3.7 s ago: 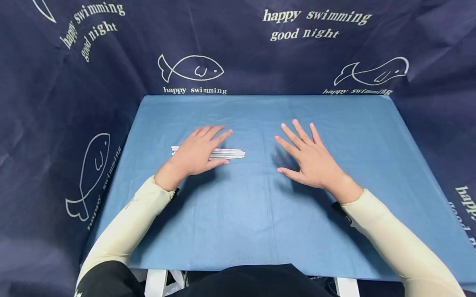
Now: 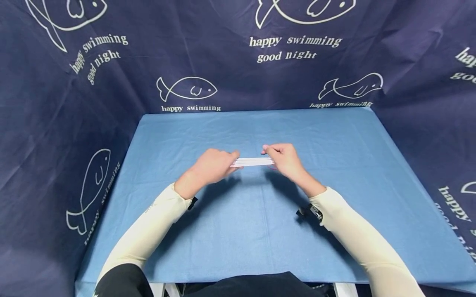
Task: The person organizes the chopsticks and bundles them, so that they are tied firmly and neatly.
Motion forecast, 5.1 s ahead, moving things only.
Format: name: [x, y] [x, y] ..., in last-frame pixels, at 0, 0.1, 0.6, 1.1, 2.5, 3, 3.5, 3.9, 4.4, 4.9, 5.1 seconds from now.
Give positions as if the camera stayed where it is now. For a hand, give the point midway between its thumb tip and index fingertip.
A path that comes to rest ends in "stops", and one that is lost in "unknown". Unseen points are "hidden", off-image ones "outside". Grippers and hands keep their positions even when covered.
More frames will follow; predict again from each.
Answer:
red rubber band: hidden hidden hidden hidden hidden hidden hidden hidden [271, 168] [268, 165] [271, 158]
left hand: [241, 166] [240, 165] [227, 162] [227, 165] [229, 167] [227, 165] [227, 168] [229, 169] [219, 167] stops
right hand: [268, 151] [267, 149] [266, 145] [265, 147] [267, 138] [268, 131] [260, 147] [261, 150] [277, 162] [277, 164] [279, 153]

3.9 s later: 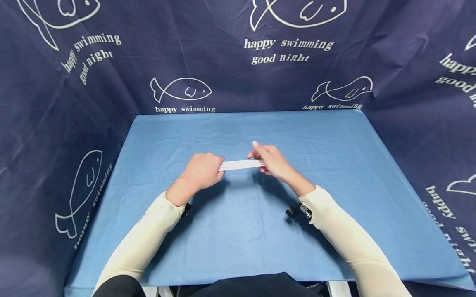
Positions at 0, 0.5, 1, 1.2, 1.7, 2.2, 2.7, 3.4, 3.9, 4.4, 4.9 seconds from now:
bundle of white chopsticks: [231, 166] [231, 162] [232, 162] [229, 159] [228, 160] [226, 153] [225, 152] [232, 160] [240, 168] [225, 149] [222, 146]
red rubber band: hidden [265, 169] [263, 165] [265, 158] [257, 158] [257, 153] [256, 154] [260, 162] [265, 168] [252, 148] [250, 149]
left hand: [223, 170] [214, 168] [215, 167] [213, 166] [215, 166] [212, 162] [210, 162] [212, 165] [220, 169] [209, 157] [205, 156]
right hand: [255, 150] [271, 163] [271, 164] [273, 154] [275, 148] [273, 155] [264, 162] [266, 159] [267, 167] [271, 159] [266, 161]

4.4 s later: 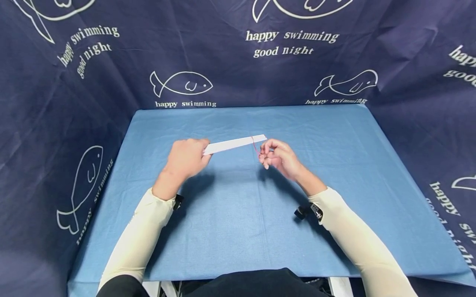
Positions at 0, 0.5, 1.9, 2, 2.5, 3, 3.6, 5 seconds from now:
bundle of white chopsticks: [226, 145] [223, 143] [223, 145] [222, 145] [223, 144] [221, 145] [219, 143] [236, 169]
red rubber band: [254, 144] [252, 145] [250, 147] [249, 147] [253, 145] [251, 146] [251, 146] [265, 172]
left hand: [210, 153] [206, 152] [207, 154] [206, 154] [207, 154] [205, 154] [203, 154] [215, 169]
right hand: [273, 155] [268, 158] [255, 162] [256, 163] [264, 156] [261, 158] [264, 156] [265, 167]

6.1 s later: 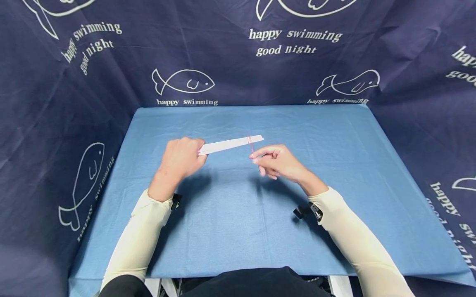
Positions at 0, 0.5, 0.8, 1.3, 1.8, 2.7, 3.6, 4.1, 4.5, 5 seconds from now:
bundle of white chopsticks: [222, 145] [228, 157] [234, 168] [236, 161] [223, 145] [225, 152] [233, 172] [237, 175] [232, 175] [233, 175]
red rubber band: [251, 145] [255, 158] [261, 172] [264, 161] [251, 143] [254, 155] [260, 176] [265, 180] [260, 180] [259, 180]
left hand: [203, 155] [207, 162] [212, 168] [215, 163] [203, 155] [204, 158] [211, 171] [215, 172] [210, 171] [210, 172]
right hand: [256, 161] [264, 168] [271, 173] [268, 165] [263, 157] [257, 164] [271, 181] [275, 185] [269, 183] [266, 182]

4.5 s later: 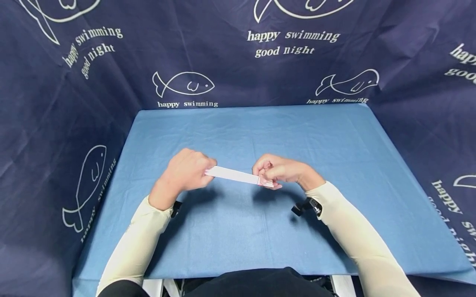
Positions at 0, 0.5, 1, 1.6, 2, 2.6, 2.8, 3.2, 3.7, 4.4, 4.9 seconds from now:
bundle of white chopsticks: [232, 175] [232, 175] [228, 164] [227, 157] [228, 154] [236, 155] [238, 156] [236, 155] [242, 159] [240, 155] [238, 159]
red rubber band: [260, 180] [259, 180] [254, 164] [253, 156] [255, 152] [261, 154] [264, 156] [262, 153] [260, 159] [258, 155] [257, 160]
left hand: [210, 172] [210, 172] [205, 167] [205, 162] [207, 160] [218, 159] [222, 160] [220, 161] [225, 164] stops
right hand: [268, 183] [266, 181] [268, 162] [257, 158] [260, 153] [263, 156] [257, 156] [265, 154] [259, 161] [267, 157] [255, 161]

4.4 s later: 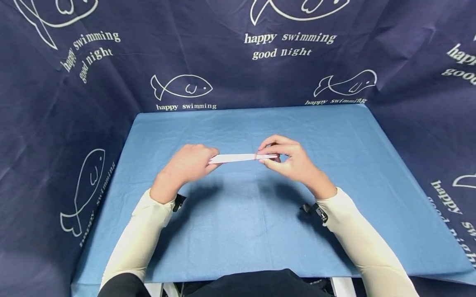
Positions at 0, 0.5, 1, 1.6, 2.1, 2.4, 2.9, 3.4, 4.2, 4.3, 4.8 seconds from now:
right hand: [264, 159] [253, 163] [261, 158] [250, 160] [262, 157] [256, 157] [249, 160] [261, 156] [249, 163] [247, 164] [255, 162]

